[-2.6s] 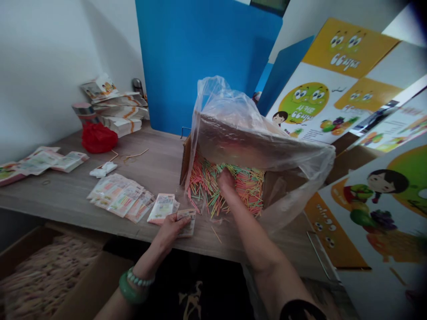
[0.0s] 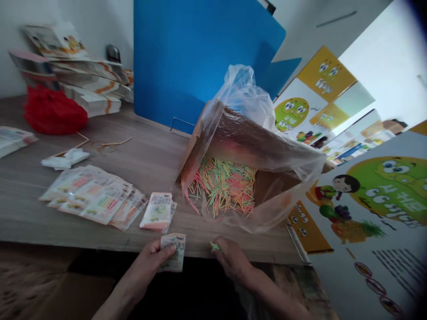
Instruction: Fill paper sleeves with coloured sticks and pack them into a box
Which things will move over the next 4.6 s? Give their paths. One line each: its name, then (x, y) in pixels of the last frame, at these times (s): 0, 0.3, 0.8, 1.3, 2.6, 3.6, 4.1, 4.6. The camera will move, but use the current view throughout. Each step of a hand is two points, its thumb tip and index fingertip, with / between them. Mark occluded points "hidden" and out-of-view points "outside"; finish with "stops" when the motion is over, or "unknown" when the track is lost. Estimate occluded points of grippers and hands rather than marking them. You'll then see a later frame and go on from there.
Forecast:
printed packet sleeve: (173, 252) (185, 247) (199, 223) (213, 235) (201, 245) (206, 252) (204, 251) (197, 241)
bunch of coloured sticks: (211, 222) (212, 219) (201, 218) hidden (229, 223) (214, 231) (210, 230) hidden
left hand: (182, 243)/(184, 247) (192, 241)/(194, 240) (204, 222)/(199, 215) (215, 236)/(219, 235) (205, 239)/(197, 246) (210, 242)/(203, 248) (207, 236)/(210, 235) (206, 238)/(203, 225)

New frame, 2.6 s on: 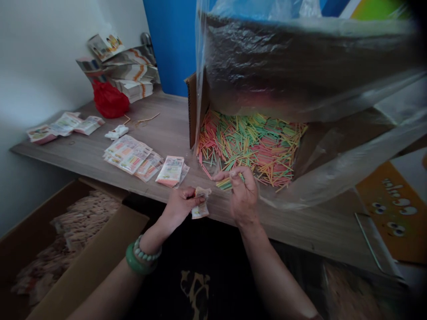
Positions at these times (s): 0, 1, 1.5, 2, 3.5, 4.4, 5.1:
printed packet sleeve: (201, 203) (201, 209) (195, 206) (185, 194) (126, 158) stops
printed packet sleeve: hidden hidden hidden (164, 170) (172, 174) (189, 195) (195, 138)
bunch of coloured sticks: (225, 183) (208, 189) (205, 188) hidden hidden hidden hidden
clear plastic box liner: (297, 98) (297, 98) (297, 98) (297, 98) (297, 98) (297, 98) (299, 88)
left hand: (206, 199)/(199, 204) (209, 202)/(203, 206) (203, 194)/(210, 196) (194, 192)/(202, 184) (168, 176)/(169, 167) (193, 193)/(194, 195) (198, 138)/(199, 136)
right hand: (231, 172)/(228, 177) (215, 176)/(214, 181) (202, 188)/(201, 186) (197, 193)/(199, 200) (184, 174)/(184, 179) (206, 179)/(204, 176) (239, 163)/(236, 167)

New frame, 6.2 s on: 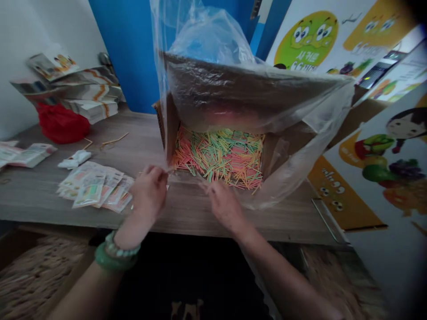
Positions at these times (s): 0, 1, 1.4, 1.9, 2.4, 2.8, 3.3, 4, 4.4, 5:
printed packet sleeve: (167, 169) (203, 201) (204, 201) (204, 202) (203, 203) (202, 204) (202, 203) (201, 202) (200, 203) (195, 197)
bunch of coloured sticks: hidden hidden hidden hidden hidden hidden (217, 173) (207, 176) (202, 181) (215, 170)
left hand: (170, 176)/(172, 181) (195, 200)/(199, 205) (197, 203)/(203, 206) (199, 204)/(203, 205) (195, 205)/(201, 207) (195, 206)/(201, 207) (194, 205)/(201, 206) (193, 204)/(199, 205) (192, 204)/(199, 206) (192, 198)/(198, 200)
right hand: (209, 190)/(206, 196) (247, 185)/(238, 182) (220, 172)/(219, 174) (216, 176)/(214, 176) (210, 184)/(204, 184) (212, 181)/(208, 183) (219, 176)/(215, 176) (214, 177)/(210, 180) (206, 183)/(203, 185) (213, 171)/(213, 171)

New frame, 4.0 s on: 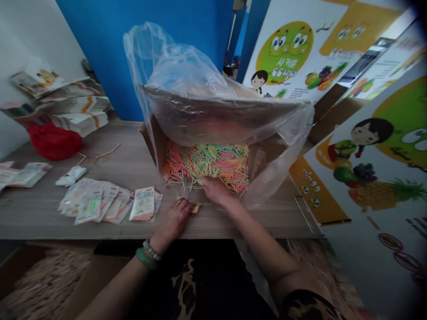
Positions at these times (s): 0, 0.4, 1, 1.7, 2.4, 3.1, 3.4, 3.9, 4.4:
printed packet sleeve: (193, 208) (192, 209) (187, 205) (181, 187) (185, 197) (190, 199) (192, 201) stops
bunch of coloured sticks: (197, 184) (193, 188) (204, 179) (197, 184) (197, 184) (202, 183) (194, 192) stops
left hand: (186, 211)/(192, 211) (185, 210)/(192, 212) (184, 207)/(189, 208) (189, 188)/(186, 185) (189, 192)/(187, 192) (192, 198)/(184, 207) (193, 201)/(186, 208) stops
right hand: (204, 184)/(201, 187) (198, 190)/(195, 191) (202, 180)/(202, 180) (195, 188)/(193, 186) (197, 187)/(194, 188) (204, 173)/(204, 176) (196, 177)/(196, 180) (199, 178)/(199, 181) (197, 182)/(197, 185)

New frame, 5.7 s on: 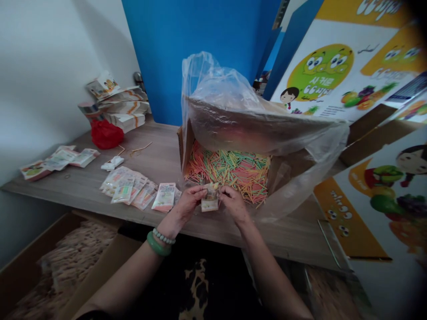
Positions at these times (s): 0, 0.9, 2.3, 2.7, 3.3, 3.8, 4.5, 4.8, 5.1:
printed packet sleeve: (210, 198) (131, 187) (122, 184) (127, 184) hidden hidden hidden hidden hidden
printed packet sleeve: (165, 196) (165, 196) (166, 196) (169, 195) (188, 204) (222, 228) (223, 216) stops
clear plastic box liner: (254, 140) (254, 140) (254, 140) (254, 140) (254, 140) (248, 130) (247, 126) stops
left hand: (210, 192)/(212, 190) (141, 179)/(144, 183) (126, 188)/(113, 185) (118, 191)/(113, 183) (187, 201)/(185, 204) (218, 220)/(218, 223) (219, 215)/(222, 217) stops
right hand: (218, 194)/(221, 197) (182, 208)/(183, 208) (177, 199)/(177, 200) (177, 197)/(180, 201) (195, 211)/(193, 215) (243, 207)/(237, 205) (232, 197)/(225, 195) (231, 195)/(226, 197) (233, 192)/(228, 190)

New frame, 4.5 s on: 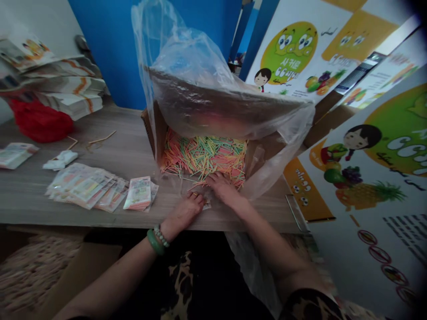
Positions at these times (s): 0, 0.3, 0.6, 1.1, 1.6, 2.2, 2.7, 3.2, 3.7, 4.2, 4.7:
printed packet sleeve: (204, 204) (204, 206) (204, 206) (204, 206) (204, 206) (204, 206) (204, 206) (204, 207) (203, 207) (205, 206) (209, 193)
bunch of coloured sticks: hidden hidden hidden (204, 184) (199, 187) (202, 180) (212, 178) (191, 187) (205, 187) (217, 180) (204, 181)
left hand: (200, 204)/(204, 205) (200, 205)/(205, 204) (201, 205)/(205, 206) (201, 205)/(204, 206) (200, 205)/(203, 207) (200, 206)/(204, 207) (200, 206)/(204, 206) (201, 206)/(205, 204) (199, 205)/(204, 204) (199, 204)/(203, 204) (201, 192)/(205, 190)
right hand: (212, 185)/(205, 183) (211, 182)/(206, 185) (212, 180)/(208, 178) (210, 177)/(203, 178) (206, 184)/(203, 185) (209, 181)/(206, 181) (208, 170)/(205, 170) (191, 188)/(196, 189) (204, 180)/(204, 183) (211, 171)/(212, 173) (199, 180)/(198, 183)

